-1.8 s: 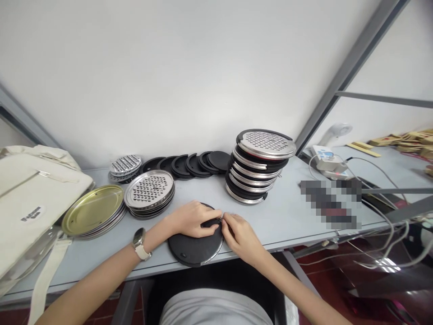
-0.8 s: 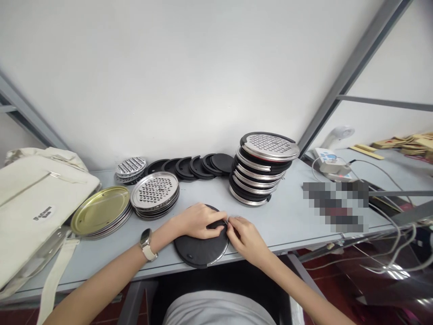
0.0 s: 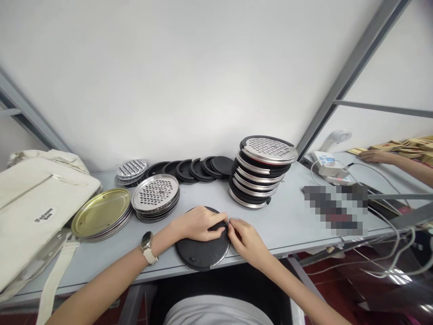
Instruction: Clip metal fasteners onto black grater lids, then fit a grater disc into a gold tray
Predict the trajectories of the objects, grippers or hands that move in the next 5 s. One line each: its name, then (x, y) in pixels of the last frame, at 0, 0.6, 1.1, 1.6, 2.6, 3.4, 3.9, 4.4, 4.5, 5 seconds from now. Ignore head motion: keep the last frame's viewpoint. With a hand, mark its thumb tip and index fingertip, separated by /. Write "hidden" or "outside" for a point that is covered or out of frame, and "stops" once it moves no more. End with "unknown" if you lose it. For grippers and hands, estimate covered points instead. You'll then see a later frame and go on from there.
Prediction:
left hand: (221, 230)/(224, 224) (222, 229)/(221, 227) (221, 229)/(223, 224) (222, 229)/(224, 223) (222, 228)/(222, 218) (223, 227)/(222, 218) (223, 227)/(223, 218) (221, 220)/(221, 215) (221, 220)/(220, 214) (221, 224)/(215, 224)

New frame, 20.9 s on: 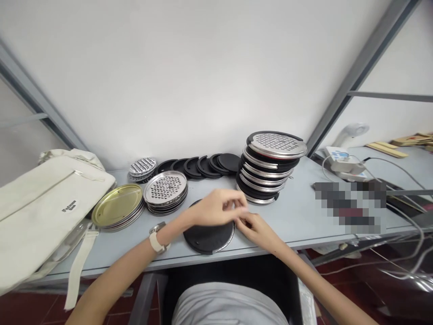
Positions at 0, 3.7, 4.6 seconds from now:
left hand: (255, 234)/(249, 233) (234, 212)/(231, 213) (234, 213)/(232, 213)

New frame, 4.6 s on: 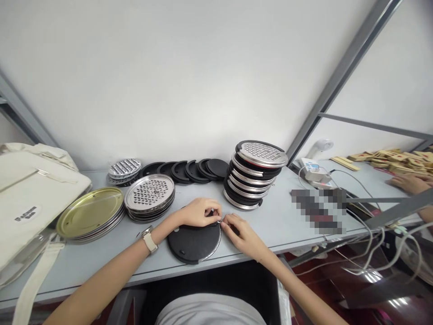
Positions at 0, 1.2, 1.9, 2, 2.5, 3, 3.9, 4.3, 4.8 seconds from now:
round black grater lid with metal rim: (194, 235) (198, 234) (201, 234) (200, 233) (200, 232) (199, 233) (199, 233) (200, 224) (197, 231)
small metal fastener clip: (221, 221) (219, 213) (221, 213) (220, 212) (220, 212) (220, 212) (220, 211) (221, 210) (219, 208)
left hand: (220, 220)/(218, 220) (217, 223)/(211, 217) (216, 220)/(215, 214) (216, 220)/(215, 215) (215, 218)/(214, 214) (215, 220)/(215, 215) (214, 221)/(217, 212) (214, 212)/(215, 203) (215, 219)/(211, 216)
right hand: (223, 223)/(229, 234) (222, 216)/(224, 228) (221, 212)/(227, 226) (221, 213)/(228, 225) (221, 214)/(230, 225) (221, 214)/(230, 225) (221, 214)/(229, 225) (223, 210)/(231, 222) (222, 209)/(226, 219)

